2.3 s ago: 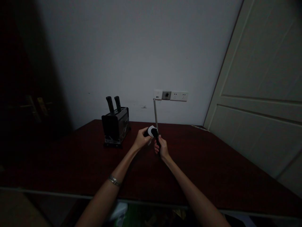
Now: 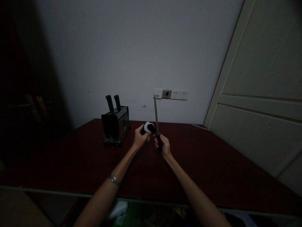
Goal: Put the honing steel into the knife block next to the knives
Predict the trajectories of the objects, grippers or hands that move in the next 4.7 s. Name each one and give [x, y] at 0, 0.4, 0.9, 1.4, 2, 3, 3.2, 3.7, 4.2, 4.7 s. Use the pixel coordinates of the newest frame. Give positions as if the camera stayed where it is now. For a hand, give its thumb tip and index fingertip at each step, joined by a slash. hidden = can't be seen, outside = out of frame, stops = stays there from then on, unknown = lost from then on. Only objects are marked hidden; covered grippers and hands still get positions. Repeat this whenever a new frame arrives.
black and white cloth: [149, 129] [152, 131] [148, 128] [153, 127] [152, 129] [150, 130] [150, 131] [149, 131] [153, 134] [149, 132]

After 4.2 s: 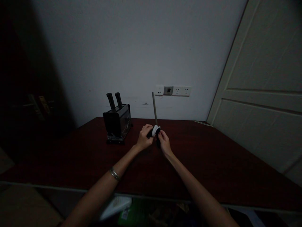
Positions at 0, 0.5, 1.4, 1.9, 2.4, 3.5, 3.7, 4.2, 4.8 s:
black and white cloth: [155, 131] [151, 129] [153, 131] [151, 131] [153, 130] [149, 127] [149, 127] [154, 132] [152, 129]
left hand: [152, 135]/[156, 130] [152, 133]/[152, 131] [152, 135]/[154, 131] [152, 133]/[153, 130] [153, 134]/[155, 131] [149, 131]/[149, 128] [149, 131]/[150, 128] [151, 136]/[155, 130] [152, 134]/[154, 129]

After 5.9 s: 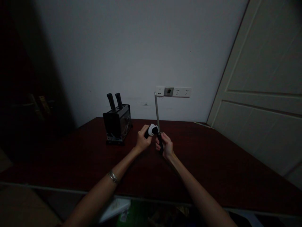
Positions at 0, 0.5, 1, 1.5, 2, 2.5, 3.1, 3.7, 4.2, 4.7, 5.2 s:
honing steel with black handle: [158, 122] [157, 123] [154, 120] [156, 123] [160, 121] [162, 121] [156, 119] [152, 108] [145, 89] [140, 70] [134, 77]
black and white cloth: [152, 131] [147, 127] [151, 130] [150, 130] [153, 133] [153, 148] stops
left hand: [151, 134]/[153, 130] [146, 130]/[147, 128] [150, 134]/[152, 130] [150, 133]/[151, 131] [151, 139]/[155, 131] [155, 140]/[158, 136] [145, 147]/[157, 140] [143, 139]/[153, 134] [137, 103]/[145, 92] [136, 66]/[139, 55] [104, 50]/[96, 34]
right hand: [161, 134]/[162, 138] [156, 136]/[159, 136] [156, 135]/[156, 136] [159, 135]/[156, 138] [163, 133]/[159, 135] [164, 132]/[160, 134] [157, 127]/[153, 126] [150, 114]/[145, 117] [151, 96]/[144, 112] [138, 76]/[135, 72] [128, 62]/[129, 66]

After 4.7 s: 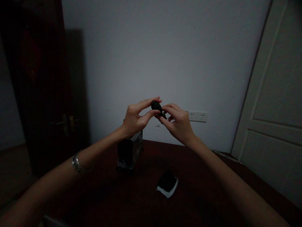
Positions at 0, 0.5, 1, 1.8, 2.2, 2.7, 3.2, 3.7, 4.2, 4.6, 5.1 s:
honing steel with black handle: [161, 112] [153, 111] [146, 98] [132, 102] [131, 107] [131, 108] [131, 110] [130, 112] stops
left hand: [158, 111]/[161, 101] [129, 91]/[125, 79] [108, 138]/[107, 140] [110, 153]/[106, 153] stops
right hand: [158, 116]/[156, 112] [148, 99]/[149, 101] [144, 84]/[145, 86] [130, 89]/[132, 91] [129, 94]/[131, 96] [128, 96]/[130, 98] [128, 97]/[130, 99] [128, 99]/[130, 102] stops

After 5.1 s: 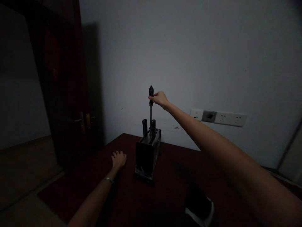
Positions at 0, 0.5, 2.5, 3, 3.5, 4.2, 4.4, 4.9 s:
honing steel with black handle: [151, 112] [151, 117] hidden hidden [151, 129] stops
left hand: [125, 155]/[121, 153] [125, 155]/[121, 153] [124, 155]/[121, 153] [125, 155]/[121, 153] [125, 155]/[121, 153] [125, 154]/[122, 153] [121, 153]/[121, 151] [124, 132]/[127, 125]

